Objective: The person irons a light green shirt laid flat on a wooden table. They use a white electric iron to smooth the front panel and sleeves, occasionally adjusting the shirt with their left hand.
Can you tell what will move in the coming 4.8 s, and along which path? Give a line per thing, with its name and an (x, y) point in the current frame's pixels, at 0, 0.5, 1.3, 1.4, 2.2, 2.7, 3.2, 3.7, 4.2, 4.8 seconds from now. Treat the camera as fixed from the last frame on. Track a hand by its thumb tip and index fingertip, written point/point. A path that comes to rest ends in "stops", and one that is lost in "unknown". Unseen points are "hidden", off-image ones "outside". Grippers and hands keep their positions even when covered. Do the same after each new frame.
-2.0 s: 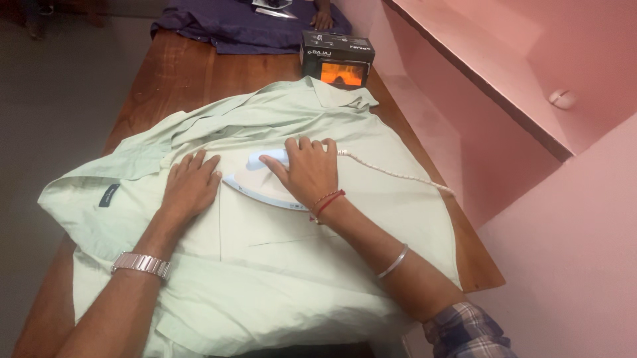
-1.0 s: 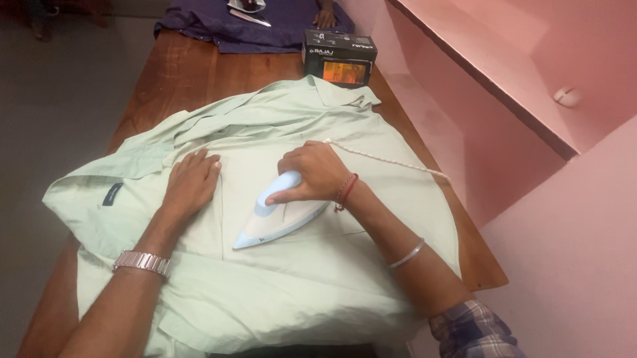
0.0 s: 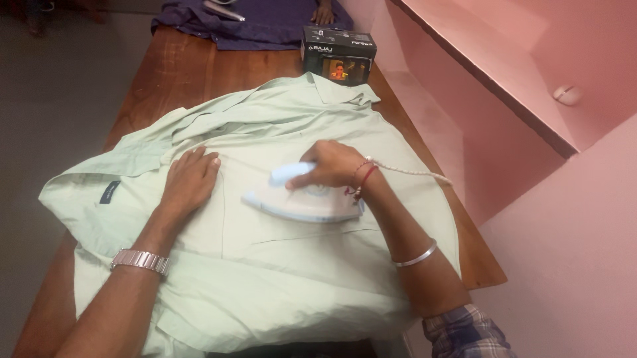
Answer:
white and blue electric iron: (304, 197) (306, 184) (313, 179) (318, 202) (328, 170) (338, 176) (357, 180) (380, 162) (392, 182) (402, 160)
left hand: (216, 162)/(215, 154) (220, 166)/(214, 153) (228, 173)/(214, 152) stops
right hand: (293, 190)/(307, 178) (294, 173)/(301, 161) (297, 168)/(313, 158) (305, 194)/(321, 184) (308, 150)/(332, 150) (320, 158)/(353, 161) (340, 159)/(369, 161) (365, 136)/(391, 145) (377, 160)/(404, 163) (390, 128)/(416, 146)

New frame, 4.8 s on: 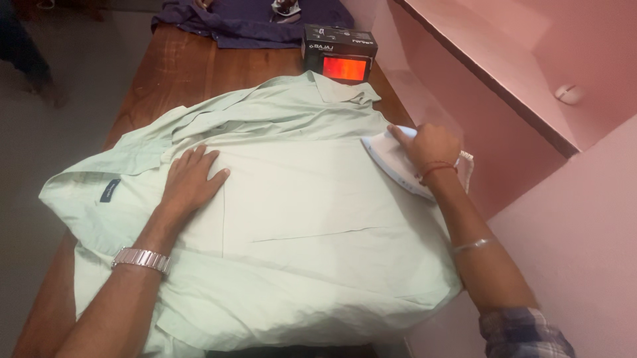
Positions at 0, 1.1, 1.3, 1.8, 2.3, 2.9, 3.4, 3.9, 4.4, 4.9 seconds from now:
white and blue electric iron: (401, 160) (413, 169) (378, 169) (256, 206) (275, 185) (372, 157) (376, 163) (298, 207) (359, 183) (421, 170)
left hand: (227, 172)/(214, 151) (228, 174)/(217, 153) (223, 170)/(218, 152) (213, 157)/(219, 153) (221, 162)/(220, 152) (222, 166)/(220, 153) (221, 167)/(217, 152) (224, 168)/(219, 153) (226, 169)/(219, 154) (229, 171)/(221, 153)
right hand: (390, 128)/(416, 146) (411, 130)/(422, 152) (367, 137)/(391, 151) (229, 178)/(264, 182) (255, 149)/(283, 156) (364, 124)/(385, 138) (366, 127)/(387, 140) (279, 182)/(310, 186) (348, 148)/(371, 162) (416, 132)/(436, 146)

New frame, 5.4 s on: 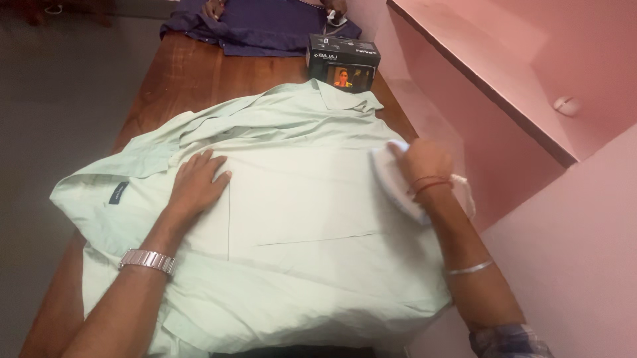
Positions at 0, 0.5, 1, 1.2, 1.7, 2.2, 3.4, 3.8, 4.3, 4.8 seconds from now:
white and blue electric iron: (402, 181) (245, 217) (249, 163) (242, 187) (232, 168) (234, 212) (235, 163) (242, 221) (241, 162) (236, 216)
left hand: (228, 175)/(223, 157) (177, 131)/(198, 143) (178, 133)/(196, 147) (190, 137)/(200, 149) (177, 132)/(201, 146) (171, 125)/(202, 142) (169, 127)/(187, 134) (176, 132)/(189, 141) (182, 135)/(191, 141) (184, 135)/(196, 145)
right hand: (387, 145)/(413, 161) (216, 203)/(256, 195) (222, 137)/(255, 144) (221, 176)/(249, 166) (202, 147)/(244, 152) (212, 202)/(246, 184) (207, 146)/(248, 146) (221, 215)/(258, 196) (212, 141)/(251, 145) (214, 208)/(256, 193)

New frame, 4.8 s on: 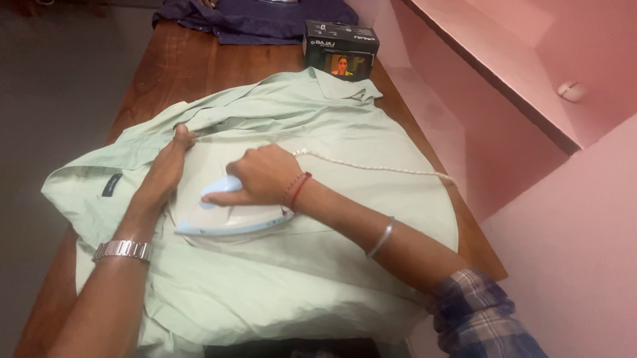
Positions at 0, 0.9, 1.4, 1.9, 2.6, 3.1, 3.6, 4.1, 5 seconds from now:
white and blue electric iron: (232, 209) (228, 215) (234, 170) (234, 181) (251, 223) (259, 156) (264, 216) (283, 149) (308, 161)
left hand: (179, 126)/(192, 137) (174, 125)/(193, 137) (176, 125)/(194, 137) (178, 127)/(195, 139) (185, 129)/(195, 142) (187, 132)/(194, 142) (189, 133)/(195, 141) (190, 135)/(197, 141) (210, 158)/(199, 146)
right hand: (210, 201)/(253, 186) (202, 208)/(245, 191) (199, 155)/(243, 152) (207, 172)/(246, 161) (229, 218)/(267, 197) (232, 135)/(270, 139) (244, 207)/(285, 192) (260, 126)/(296, 132) (288, 139)/(322, 143)

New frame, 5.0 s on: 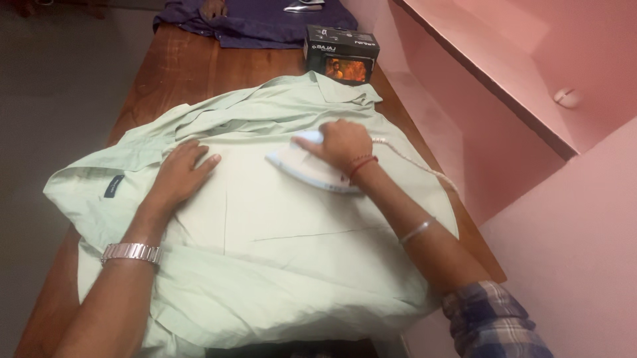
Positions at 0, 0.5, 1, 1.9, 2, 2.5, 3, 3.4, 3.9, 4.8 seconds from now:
white and blue electric iron: (316, 163) (326, 197) (355, 162) (396, 152) (392, 146) (404, 139) stops
left hand: (217, 160)/(206, 147) (219, 170)/(206, 150) (221, 171)/(208, 150) (221, 170)/(210, 149) (221, 170)/(210, 148) (215, 162)/(211, 150) (227, 220)/(218, 190) (204, 240)/(193, 194) (195, 274)/(182, 213) (107, 267)/(121, 241)
right hand: (294, 142)/(327, 146) (311, 181)/(347, 181) (338, 137)/(368, 145) (385, 126)/(411, 131) (380, 125)/(406, 126) (422, 211)/(436, 193) (461, 294)/(462, 301) (449, 297)/(447, 306) (434, 317)/(450, 308) (500, 213)/(480, 210)

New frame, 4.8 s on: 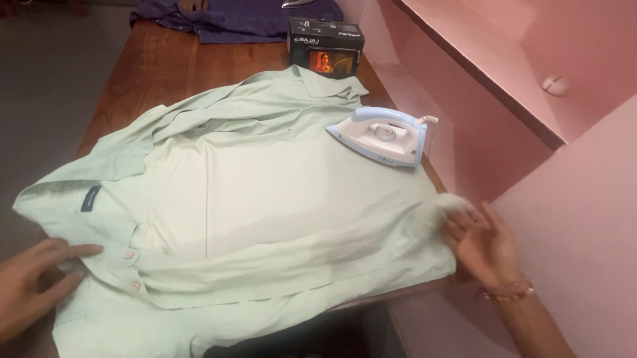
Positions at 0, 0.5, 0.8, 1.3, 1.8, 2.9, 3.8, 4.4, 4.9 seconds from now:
white and blue electric iron: (380, 137) (380, 137) (380, 137) (380, 137) (380, 137) (380, 137) (380, 137) (388, 110) (237, 278)
left hand: (79, 280)/(94, 252) (85, 257)/(90, 247) (71, 218)/(70, 225) (153, 220)/(150, 208) (96, 198)/(99, 194) (246, 207)/(232, 198) (238, 201)/(211, 200) (242, 198)/(212, 197) (245, 198)/(217, 195)
right hand: (483, 206)/(463, 204) (403, 216)/(386, 190) (407, 169)/(401, 166) (398, 172)/(392, 169) (400, 167)/(398, 166) (380, 125)/(391, 104) (378, 115)/(389, 98) (390, 98)/(416, 100) (257, 280)/(279, 238)

